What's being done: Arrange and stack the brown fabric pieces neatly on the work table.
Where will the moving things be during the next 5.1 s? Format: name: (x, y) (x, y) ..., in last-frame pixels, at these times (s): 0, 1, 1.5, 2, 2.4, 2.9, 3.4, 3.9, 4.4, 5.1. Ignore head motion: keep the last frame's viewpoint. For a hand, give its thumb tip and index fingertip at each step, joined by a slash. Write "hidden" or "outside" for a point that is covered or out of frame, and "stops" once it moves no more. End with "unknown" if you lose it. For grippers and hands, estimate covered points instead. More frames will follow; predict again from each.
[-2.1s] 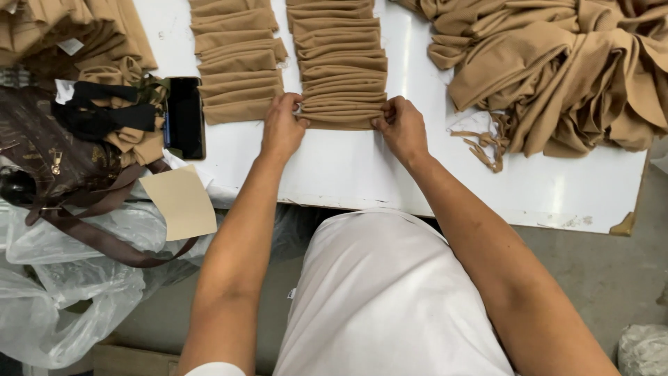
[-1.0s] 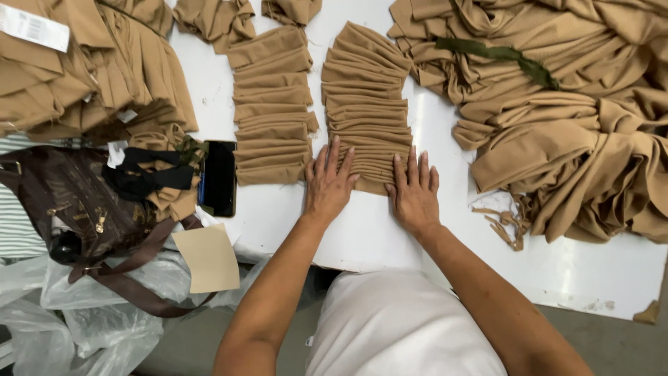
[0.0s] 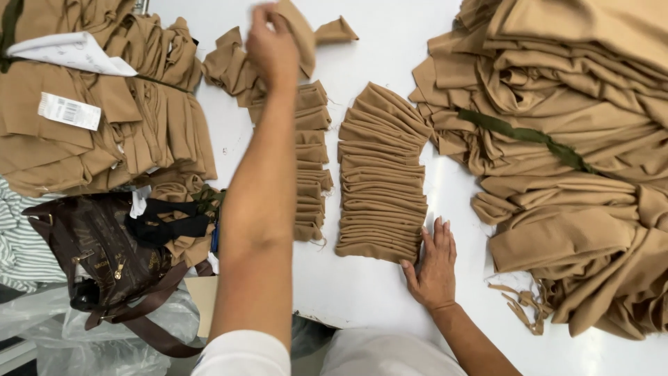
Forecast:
brown fabric band with loose thread: (297, 33) outside outside outside outside outside outside outside outside outside
left hand: (271, 14)/(278, 15) outside outside outside outside outside outside outside outside/(616, 360) outside/(533, 362)
right hand: (404, 261)/(425, 227) outside/(559, 364) outside outside outside outside outside outside outside outside

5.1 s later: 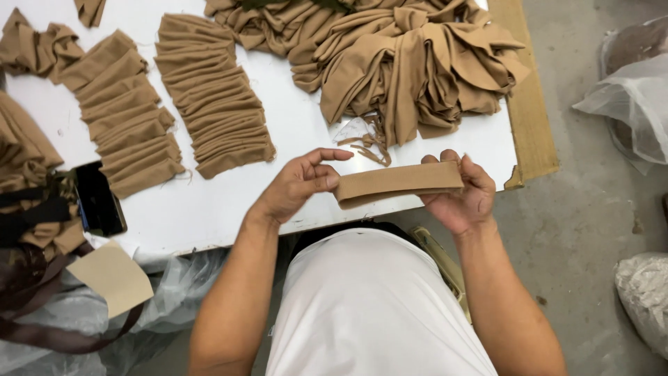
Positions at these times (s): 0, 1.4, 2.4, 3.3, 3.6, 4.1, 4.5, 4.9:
brown fabric band with loose thread: (399, 182) (169, 197) (149, 183) stops
brown fabric band: (90, 10) (90, 10) (90, 10) outside outside (319, 154) (317, 152) (313, 173)
left hand: (336, 181)/(345, 155) (149, 208)/(135, 203) (172, 155)/(139, 145) outside outside/(149, 7) (294, 144)/(298, 149) (320, 168)/(307, 152) (280, 161)/(278, 168)
right hand: (465, 157)/(458, 177) (201, 188)/(201, 179) (278, 150)/(284, 133) (274, 167)/(281, 153) (282, 160)/(288, 143) (376, 152)/(368, 161) (339, 158)/(335, 145) (345, 159)/(348, 166)

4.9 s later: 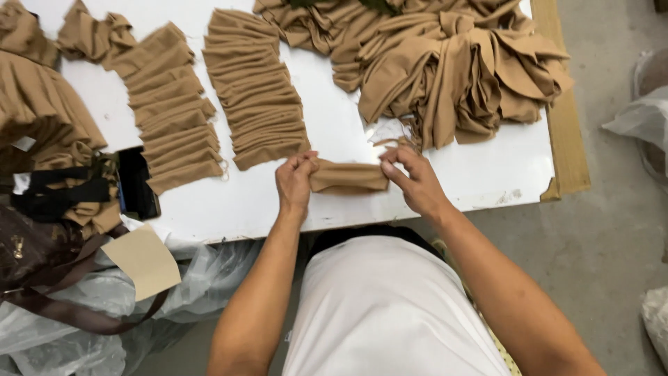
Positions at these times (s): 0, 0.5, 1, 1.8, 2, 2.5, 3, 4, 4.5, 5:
brown fabric band: (349, 176) (484, 180) (505, 203) outside outside (656, 231) (619, 230) (312, 180) (273, 158) (275, 160)
left hand: (316, 163)/(313, 170) (426, 171)/(420, 169) (464, 135)/(462, 143) (630, 155)/(643, 132) (643, 141)/(652, 128) (614, 154)/(615, 149) (555, 160)/(563, 158) (285, 187)/(274, 165) (251, 168)/(241, 151) (253, 167)/(232, 146)
right hand: (383, 164)/(385, 171) (559, 156)/(544, 187) (519, 218)/(517, 229) outside outside outside outside (346, 179)/(345, 161) (304, 156)/(306, 133) (299, 166)/(313, 140)

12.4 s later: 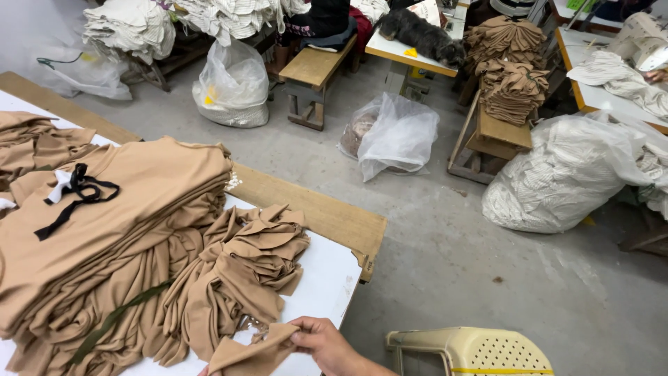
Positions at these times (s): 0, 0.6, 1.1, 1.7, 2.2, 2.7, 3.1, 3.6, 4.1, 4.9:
brown fabric band: (254, 353) (301, 339) (310, 373) (306, 365) (293, 347) (275, 370) outside outside outside outside
right hand: (290, 337)/(284, 330) (339, 306)/(315, 310) (335, 310)/(339, 332) (358, 273)/(361, 297) (355, 309)/(326, 296) (332, 306)/(315, 302) outside/(285, 372) outside outside outside

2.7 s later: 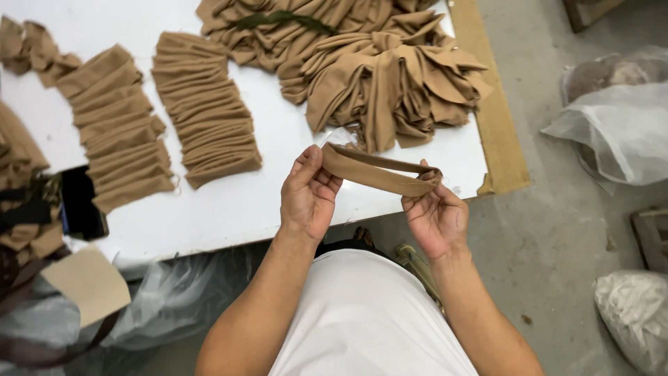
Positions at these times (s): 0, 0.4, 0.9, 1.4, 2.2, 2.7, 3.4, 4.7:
brown fabric band: (378, 172) (311, 208) (303, 208) (303, 212) (122, 210) (77, 187) stops
left hand: (315, 149)/(314, 150) (290, 203)/(285, 195) (283, 215)/(279, 202) (280, 209)/(272, 198) (122, 212)/(104, 205) (100, 212)/(96, 210) (130, 173)/(129, 172) (199, 178)/(188, 174)
right hand: (436, 184)/(427, 165) (354, 193)/(350, 183) (341, 201)/(338, 186) (336, 204)/(333, 189) (180, 202)/(177, 189) (222, 187)/(206, 182) (245, 175)/(221, 165) (264, 163)/(277, 159)

